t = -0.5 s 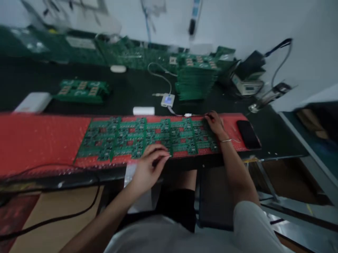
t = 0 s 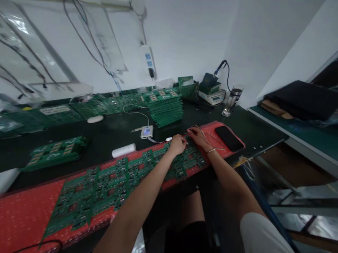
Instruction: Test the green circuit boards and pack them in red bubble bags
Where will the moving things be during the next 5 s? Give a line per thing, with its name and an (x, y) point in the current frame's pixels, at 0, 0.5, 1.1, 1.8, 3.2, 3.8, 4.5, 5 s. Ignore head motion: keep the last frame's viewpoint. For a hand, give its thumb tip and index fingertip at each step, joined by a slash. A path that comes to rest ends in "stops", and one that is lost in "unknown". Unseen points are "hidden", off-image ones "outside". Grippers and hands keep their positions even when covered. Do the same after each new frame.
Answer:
wired test probe: (189, 130) (190, 130) (199, 148) (198, 153) (202, 148) (204, 146) (202, 145) (191, 151)
left hand: (185, 142)/(187, 144) (186, 142)/(187, 142) (189, 148)/(191, 144) (128, 224)/(131, 217) (165, 199)/(168, 199) (200, 160)/(201, 162) (207, 170)/(203, 162) (171, 204)/(172, 189)
right hand: (187, 131)/(188, 132) (188, 130)/(188, 131) (196, 148)/(197, 150) (196, 154)/(197, 154) (201, 148)/(202, 149) (202, 145)/(203, 148) (199, 145)/(201, 147) (188, 154)/(187, 156)

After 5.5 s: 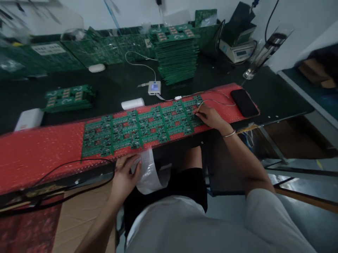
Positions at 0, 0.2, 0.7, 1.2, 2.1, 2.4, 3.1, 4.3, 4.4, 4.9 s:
wired test probe: (196, 111) (196, 110) (196, 112) (196, 112) (199, 110) (199, 109) (199, 108) (174, 97) (173, 99) (174, 100)
left hand: (139, 162)/(141, 157) (143, 165)/(144, 161) (142, 165)/(143, 165) (141, 165)/(142, 165) (138, 166)/(140, 166) (160, 135)/(162, 136) (186, 108)/(188, 110) (186, 136)/(186, 123) (174, 147)/(177, 135) (136, 161)/(138, 158)
right hand: (195, 114)/(192, 115) (195, 114)/(193, 112) (195, 114)/(194, 113) (195, 115)/(194, 112) (198, 112)/(197, 110) (198, 111)/(197, 109) (197, 110)/(195, 109) (172, 97)/(177, 101) stops

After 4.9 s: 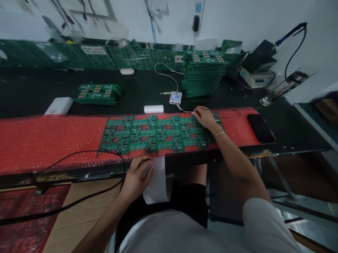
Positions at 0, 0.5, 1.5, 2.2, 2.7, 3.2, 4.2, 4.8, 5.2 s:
wired test probe: (194, 112) (194, 112) (194, 112) (197, 109) (197, 110) (203, 126) (200, 133) (201, 133) (203, 131)
left hand: (152, 165)/(154, 162) (158, 170)/(157, 168) (154, 170)/(156, 170) (190, 121)/(192, 123) (192, 120)/(193, 120) (192, 127)/(196, 124) (158, 169)/(160, 168) (158, 169)/(160, 168) (162, 168)/(164, 169)
right hand: (192, 112)/(194, 114) (193, 113)/(194, 115) (193, 112)/(194, 114) (195, 108)/(197, 112) (195, 108)/(197, 112) (201, 124)/(202, 127) (198, 134)/(200, 135) (198, 134)/(200, 135) (201, 132)/(203, 133)

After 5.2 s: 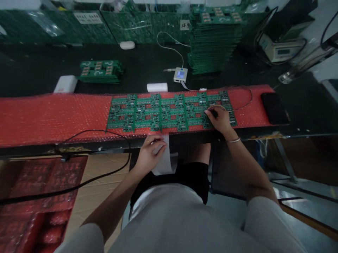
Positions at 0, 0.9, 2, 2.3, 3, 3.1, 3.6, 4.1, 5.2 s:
wired test probe: (208, 110) (212, 106) (196, 109) (196, 109) (195, 110) (196, 109) (201, 106) (202, 104) (176, 91)
left hand: (165, 144)/(168, 145) (203, 122)/(204, 122) (168, 140)/(171, 137) (164, 146)/(165, 143) (163, 138)/(165, 139) (168, 124)/(170, 125) (187, 104)/(191, 106) (188, 104)/(192, 102) (156, 138)/(160, 131)
right hand: (206, 111)/(207, 113) (211, 106)/(211, 110) (195, 111)/(192, 112) (195, 112)/(192, 111) (195, 112)/(193, 111) (195, 111)/(193, 111) (198, 108)/(198, 107) (200, 106)/(199, 106) (173, 92)/(178, 95)

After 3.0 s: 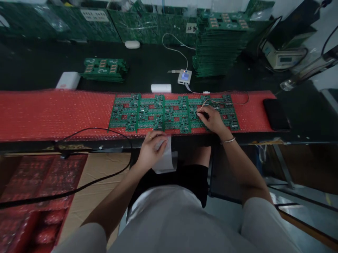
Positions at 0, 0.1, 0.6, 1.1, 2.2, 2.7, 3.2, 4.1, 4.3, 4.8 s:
wired test probe: (199, 112) (200, 112) (205, 109) (206, 107) (181, 93) stops
left hand: (166, 139)/(169, 140) (172, 126)/(174, 127) (191, 106)/(194, 109) (191, 106)/(195, 105) (159, 139)/(164, 132) (168, 149)/(169, 147) (168, 147)/(170, 149) (179, 105)/(180, 106) (178, 106)/(179, 107) (177, 108)/(181, 106)
right hand: (198, 114)/(197, 113) (198, 114)/(197, 113) (203, 110)/(202, 110) (204, 109)/(203, 108) (177, 93)/(182, 97) stops

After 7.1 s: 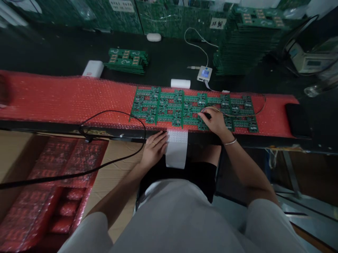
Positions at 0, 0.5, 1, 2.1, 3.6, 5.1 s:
wired test probe: (201, 112) (208, 109) (207, 108) (203, 129) (193, 107) (179, 84)
left hand: (167, 144)/(171, 138) (166, 140)/(167, 142) (187, 130)/(188, 132) (198, 123)/(198, 125) (185, 103)/(189, 105) (185, 116)/(186, 107)
right hand: (198, 113)/(201, 116) (206, 109)/(207, 113) (206, 108)/(207, 112) (201, 131)/(200, 128) (191, 110)/(192, 110) (176, 83)/(181, 89)

